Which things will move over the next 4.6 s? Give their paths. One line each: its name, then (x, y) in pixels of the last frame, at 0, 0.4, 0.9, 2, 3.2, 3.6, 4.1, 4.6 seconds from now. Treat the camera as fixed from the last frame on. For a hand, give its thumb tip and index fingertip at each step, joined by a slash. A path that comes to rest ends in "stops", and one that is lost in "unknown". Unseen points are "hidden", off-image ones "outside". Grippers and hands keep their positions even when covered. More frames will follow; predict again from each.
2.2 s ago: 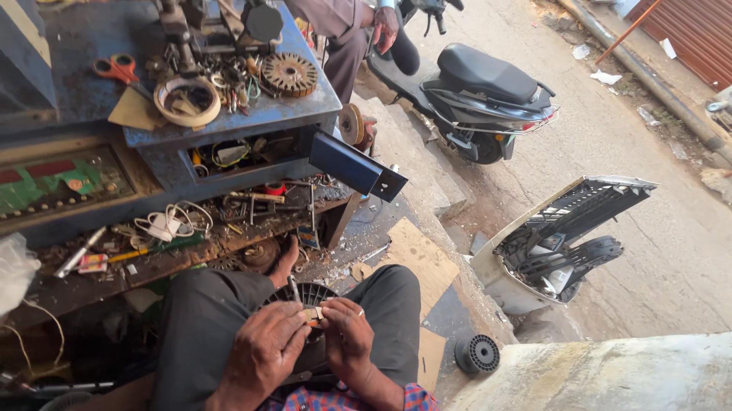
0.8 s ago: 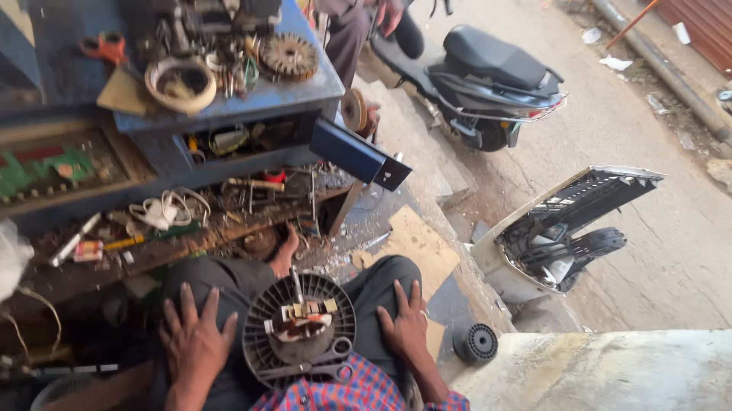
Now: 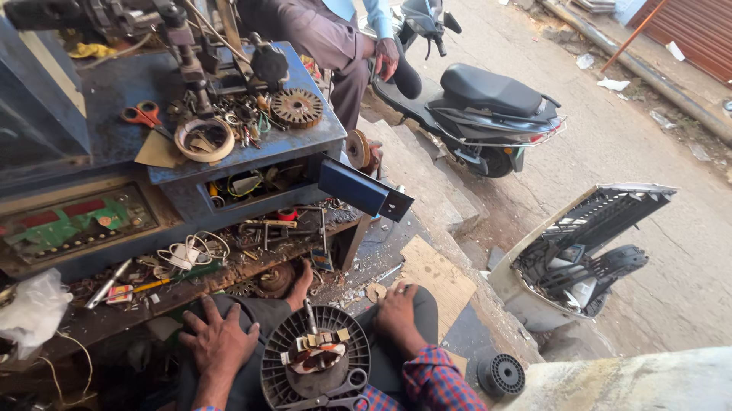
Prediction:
left hand: (266, 321)/(238, 292) (229, 301)/(223, 314) (232, 291)/(233, 293) (278, 331)/(258, 323) (279, 329)/(258, 319) (279, 327)/(260, 317) (280, 327)/(261, 317) (282, 324)/(264, 313)
right hand: (371, 310)/(379, 296) (348, 310)/(349, 307) (346, 312)/(342, 304) (383, 352)/(400, 319) (394, 384)/(423, 355) (428, 372)/(428, 356) (423, 369)/(429, 370) (417, 405)/(417, 399)

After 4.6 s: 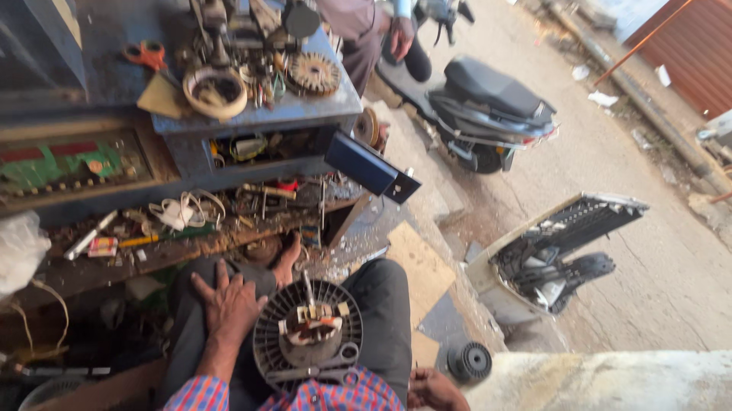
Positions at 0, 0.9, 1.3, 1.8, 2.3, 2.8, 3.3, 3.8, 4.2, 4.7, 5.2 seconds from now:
right hand: (393, 383)/(394, 378) (398, 361)/(397, 347) (405, 355)/(403, 342) (348, 319)/(371, 275) (344, 292)/(362, 239) (349, 282)/(356, 241) (338, 295)/(336, 281) (351, 315)/(354, 295) (366, 331)/(377, 299) stops

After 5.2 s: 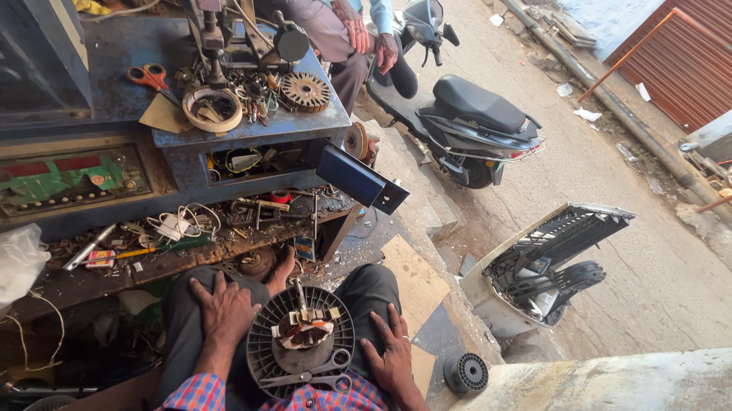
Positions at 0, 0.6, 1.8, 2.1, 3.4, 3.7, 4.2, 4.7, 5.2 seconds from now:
right hand: (361, 339)/(371, 308) (361, 339)/(371, 309) (398, 314)/(413, 301) (362, 356)/(407, 330) (371, 370)/(374, 334) (375, 368)/(377, 333) (373, 361)/(379, 319) (359, 306)/(374, 274) (338, 306)/(345, 303)

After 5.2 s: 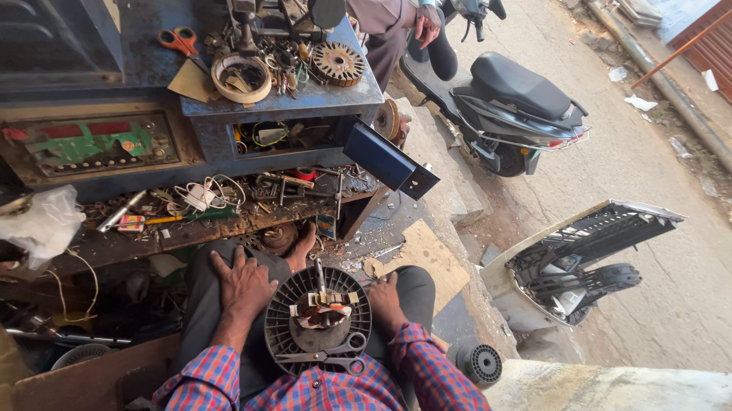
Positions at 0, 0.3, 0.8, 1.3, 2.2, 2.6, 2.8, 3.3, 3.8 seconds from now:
left hand: (285, 274)/(265, 264) (286, 273)/(265, 264) (285, 272)/(266, 258) (291, 268)/(285, 275) (298, 278)/(291, 275) stops
right hand: (356, 287)/(363, 284) (346, 289)/(354, 282) (346, 280)/(354, 282) (348, 284)/(361, 286) (350, 304)/(354, 292) stops

